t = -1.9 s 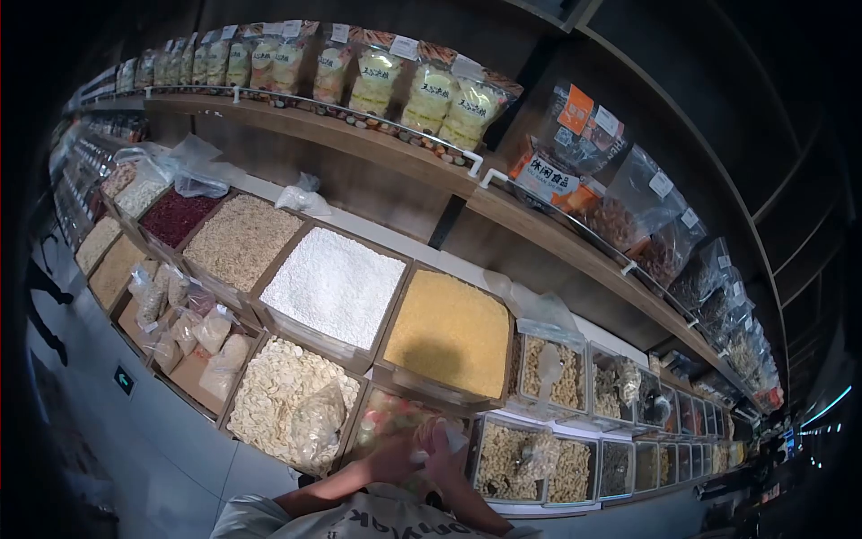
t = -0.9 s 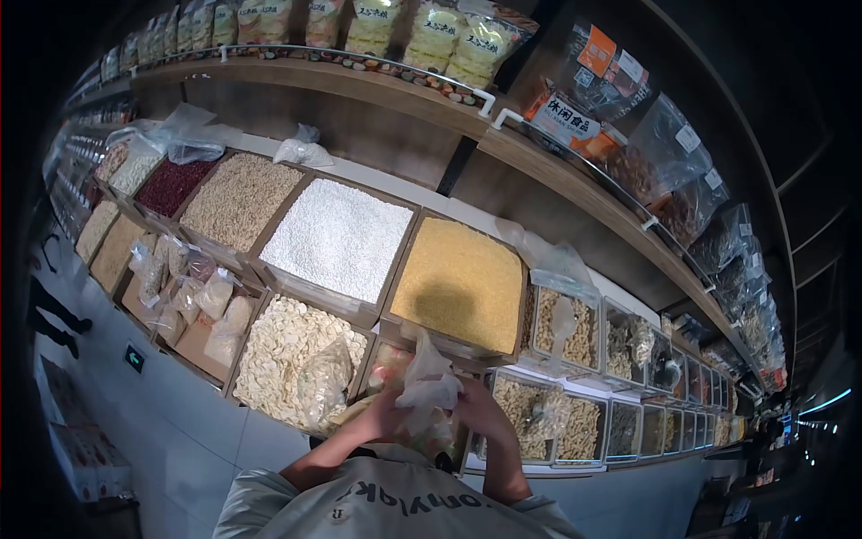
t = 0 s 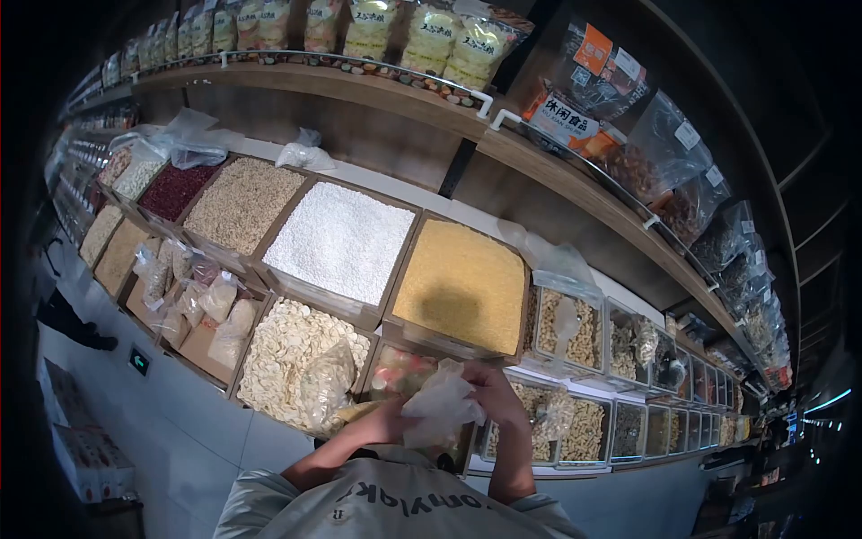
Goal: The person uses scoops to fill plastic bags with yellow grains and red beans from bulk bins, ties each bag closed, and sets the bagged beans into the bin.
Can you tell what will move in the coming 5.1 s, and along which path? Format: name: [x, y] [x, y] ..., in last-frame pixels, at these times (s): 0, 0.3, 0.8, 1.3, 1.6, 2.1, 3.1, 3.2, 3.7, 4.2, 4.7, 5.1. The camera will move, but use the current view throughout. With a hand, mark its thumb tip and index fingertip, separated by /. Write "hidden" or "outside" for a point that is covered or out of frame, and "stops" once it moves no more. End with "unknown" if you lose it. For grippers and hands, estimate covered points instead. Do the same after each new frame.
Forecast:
clear plastic bag of yellow grains: [426, 407] [426, 401] [421, 391] [432, 388] [436, 395] [434, 391] [390, 397] [393, 389] [409, 401] [410, 406] [402, 404] [417, 414]
left hand: [421, 419]/[421, 401] [419, 414]/[418, 400] [413, 395]/[417, 384] [429, 379]/[438, 373] [437, 401]/[438, 377] [409, 432]/[406, 364] [375, 369]/[396, 372] [371, 363]/[395, 367] [394, 368]/[419, 359] [391, 365]/[423, 364] [378, 364]/[405, 355] [392, 373]/[423, 369]
right hand: [463, 389]/[456, 366] [490, 377]/[494, 358] [510, 373]/[523, 349] [392, 415]/[394, 386] [395, 413]/[398, 391] [404, 407]/[401, 395] [437, 398]/[444, 361] [424, 413]/[429, 368] [437, 386]/[418, 380] [406, 430]/[430, 378] [423, 416]/[417, 401] [407, 438]/[424, 391]

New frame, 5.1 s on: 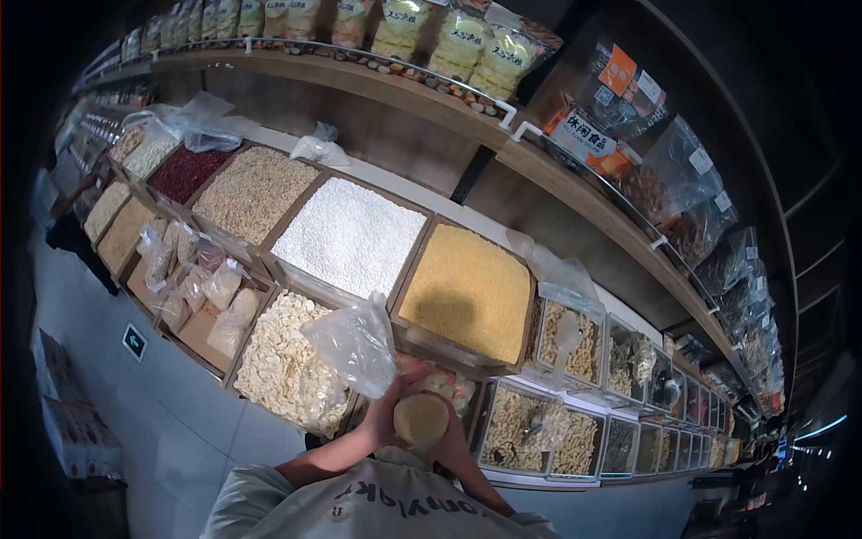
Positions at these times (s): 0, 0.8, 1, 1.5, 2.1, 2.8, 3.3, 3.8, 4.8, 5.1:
clear plastic bag of yellow grains: [419, 416] [426, 396] [418, 398] [414, 454] [414, 446] [422, 382] [486, 226] [475, 221] stops
left hand: [397, 374]/[429, 372] [399, 374]/[425, 367] [403, 375]/[417, 360] [428, 440]/[432, 439] [412, 449]/[412, 443] [413, 425]/[411, 397] [375, 388]/[374, 360] [362, 352]/[358, 338] [348, 396]/[344, 377] [317, 354]/[344, 357]
right hand: [407, 439]/[427, 394] [426, 422]/[413, 402] [459, 418]/[426, 419] [425, 438]/[405, 408] [411, 439]/[403, 428] [431, 395]/[409, 388] [492, 224]/[489, 219] [488, 227]/[491, 215] [501, 367]/[509, 375] [353, 423]/[361, 422]

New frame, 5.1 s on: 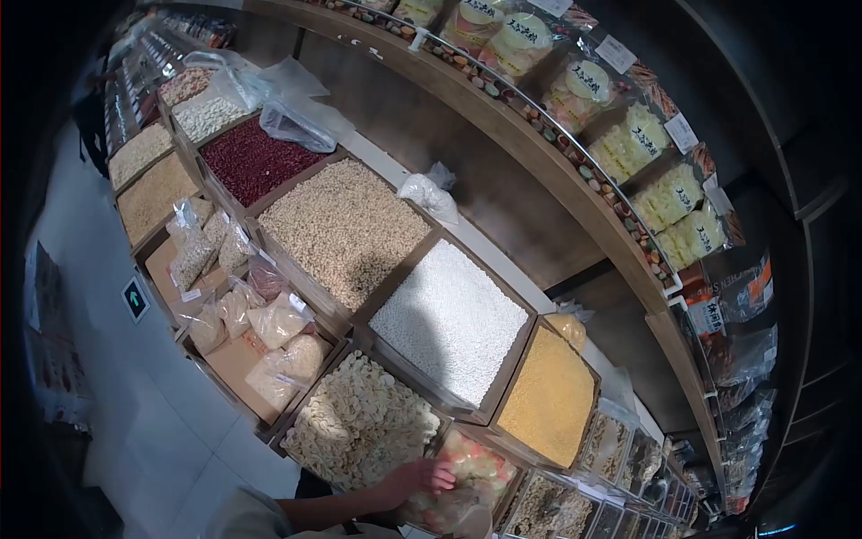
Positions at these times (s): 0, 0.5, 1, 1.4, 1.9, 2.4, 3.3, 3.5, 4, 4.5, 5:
translucent plastic scoop: [473, 523] [393, 514] outside outside [224, 504] [135, 417] [167, 260] [179, 285] [171, 269] [194, 234] [224, 163]
clear plastic bag for red beans: [296, 127] [296, 127] [296, 127] [296, 127] [296, 127] [296, 127] [296, 127] [296, 127] [304, 120] [177, 95] [141, 173]
left hand: [428, 467]/[448, 465] [384, 467]/[408, 511] [389, 523]/[412, 537] outside [199, 514]/[213, 512] [110, 462]/[116, 464] [136, 232]/[144, 226] [197, 161]/[207, 146] [281, 114]/[290, 110] [159, 76]/[176, 58] [123, 167]/[141, 142]
right hand: [429, 514]/[437, 513] [368, 532]/[377, 531] outside outside outside [144, 467]/[148, 462] [147, 312]/[150, 312] [150, 334]/[156, 330] [130, 294]/[139, 293] [150, 260]/[163, 260] [191, 195]/[212, 186]

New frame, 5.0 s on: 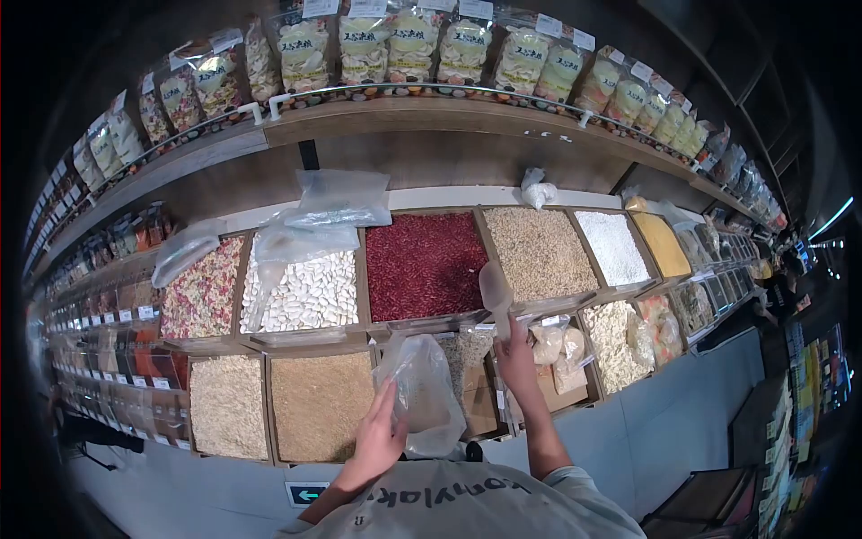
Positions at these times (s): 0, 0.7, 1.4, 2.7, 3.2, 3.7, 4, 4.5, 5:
translucent plastic scoop: [496, 292] [454, 273] [440, 278] [455, 295] [448, 358] [434, 378] [448, 368] [459, 276] [459, 276]
clear plastic bag for red beans: [422, 393] [412, 365] [418, 384] [424, 370] [418, 375] [423, 380] [414, 386] stops
left hand: [399, 419]/[391, 380] [381, 386]/[368, 348] [397, 398]/[403, 365] [412, 372]/[400, 342] [403, 374]/[394, 342] [402, 384]/[398, 349] [396, 388]/[388, 358] stops
right hand: [499, 339]/[513, 313] [457, 314]/[470, 290] [455, 305]/[450, 296] [503, 338]/[489, 326] [509, 388]/[494, 376] [477, 404]/[474, 382] [489, 385]/[484, 368] [466, 354]/[471, 332] [473, 396]/[477, 384]

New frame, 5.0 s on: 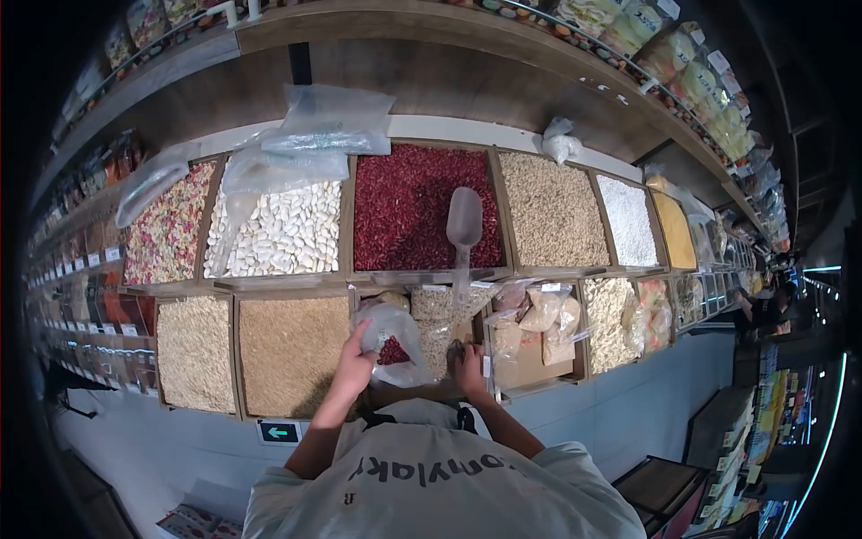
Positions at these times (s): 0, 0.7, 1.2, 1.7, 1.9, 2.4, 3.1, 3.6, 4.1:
translucent plastic scoop: [465, 226] [465, 226] [465, 226] [465, 226] [462, 226] [488, 200] [435, 208] [430, 207] [437, 209]
right hand: [457, 359]/[463, 346] [459, 357]/[460, 352] [428, 369]/[426, 353] [471, 313]/[469, 307] [475, 280]/[460, 287] [489, 253]/[504, 235] [443, 255]/[438, 240] [454, 258]/[439, 243] [463, 273]/[451, 256]

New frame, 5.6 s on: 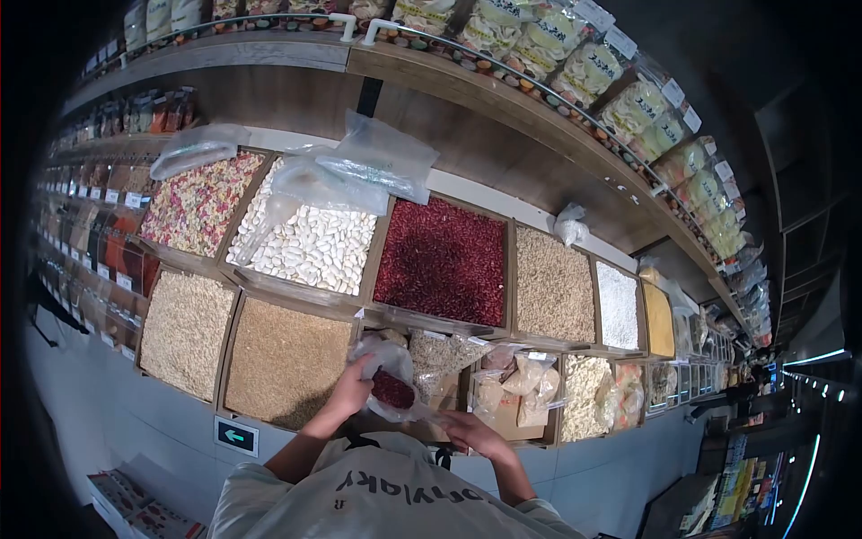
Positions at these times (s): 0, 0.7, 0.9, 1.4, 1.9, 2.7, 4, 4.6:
translucent plastic scoop: [399, 395] [499, 299] [489, 280] [445, 267] [450, 266] [445, 361] [490, 304] [452, 278]
right hand: [445, 425]/[436, 415] [503, 353]/[514, 339] [484, 332]/[498, 320] [452, 308]/[445, 297] [470, 324]/[458, 314] [499, 415]/[480, 402] [526, 341]/[515, 340] [484, 338]/[473, 332]

